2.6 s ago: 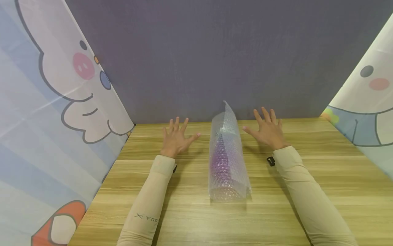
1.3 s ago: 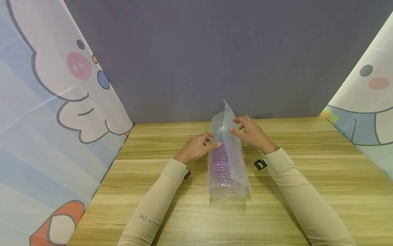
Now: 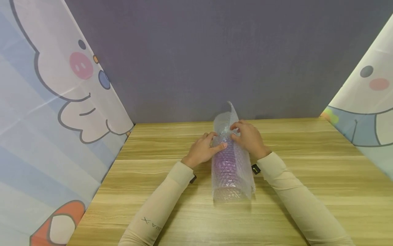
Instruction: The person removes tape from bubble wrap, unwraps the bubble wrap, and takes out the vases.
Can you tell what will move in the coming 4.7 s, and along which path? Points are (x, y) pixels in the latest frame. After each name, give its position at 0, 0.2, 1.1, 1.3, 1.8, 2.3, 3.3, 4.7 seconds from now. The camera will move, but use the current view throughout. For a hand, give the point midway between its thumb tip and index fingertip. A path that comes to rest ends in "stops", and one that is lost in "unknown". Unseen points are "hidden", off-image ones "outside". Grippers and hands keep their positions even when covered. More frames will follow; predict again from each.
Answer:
strip of clear tape: (228, 131) (228, 131) (228, 131) (228, 131) (230, 131) (230, 131) (234, 131) (244, 128)
right hand: (233, 132) (232, 133) (231, 133) (231, 132) (233, 132) (234, 133) (236, 131) (246, 128)

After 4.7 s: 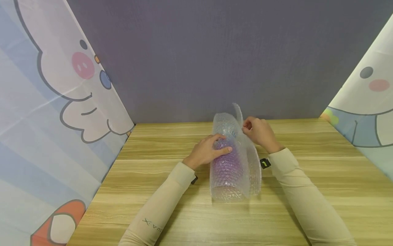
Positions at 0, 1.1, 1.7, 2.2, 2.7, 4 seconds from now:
clear bubble wrap sheet: (234, 157) (238, 158) (238, 157) (239, 157) stops
strip of clear tape: (244, 128) (255, 129) (258, 129) (260, 130) (263, 130) (274, 126)
right hand: (246, 128) (253, 131) (256, 133) (258, 134) (261, 136) (269, 129)

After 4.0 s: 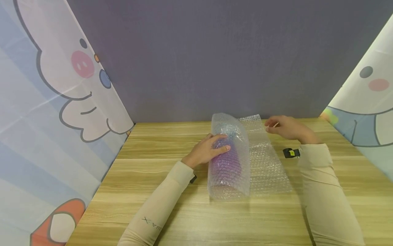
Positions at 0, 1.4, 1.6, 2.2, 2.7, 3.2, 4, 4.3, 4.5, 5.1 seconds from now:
left hand: (230, 143) (229, 142) (229, 142) (228, 142) (233, 149) (243, 173) (245, 180) (245, 169) (246, 163) (242, 154)
right hand: (268, 128) (252, 147) stops

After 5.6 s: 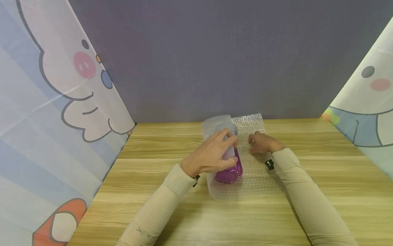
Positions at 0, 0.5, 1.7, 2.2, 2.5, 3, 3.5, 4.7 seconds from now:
clear bubble wrap sheet: (238, 159) (238, 159) (236, 158) (235, 159) (234, 159) (233, 158) (232, 158) (229, 159)
left hand: (237, 156) (241, 155) (216, 144) (217, 141) (212, 144) (209, 143) (200, 142) (194, 139)

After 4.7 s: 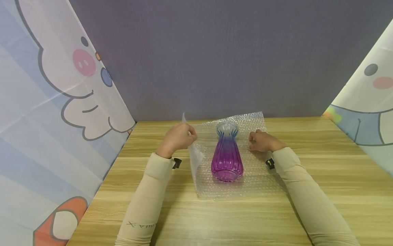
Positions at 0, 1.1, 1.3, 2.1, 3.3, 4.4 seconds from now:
clear bubble wrap sheet: (230, 158) (228, 158) (227, 158) (223, 158) (221, 158) (219, 158)
left hand: (195, 138) (186, 133) (184, 132) (174, 136) (171, 148) (161, 151)

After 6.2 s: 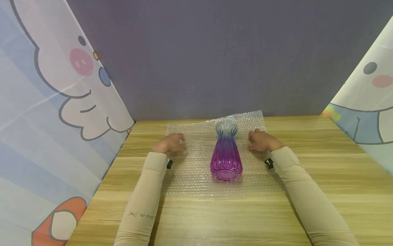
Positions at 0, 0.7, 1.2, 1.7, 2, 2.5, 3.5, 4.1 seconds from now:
left hand: (185, 146) (199, 148) stops
right hand: (251, 146) (251, 146) (251, 147) (251, 146) (251, 146) (249, 145) (234, 141) (228, 144)

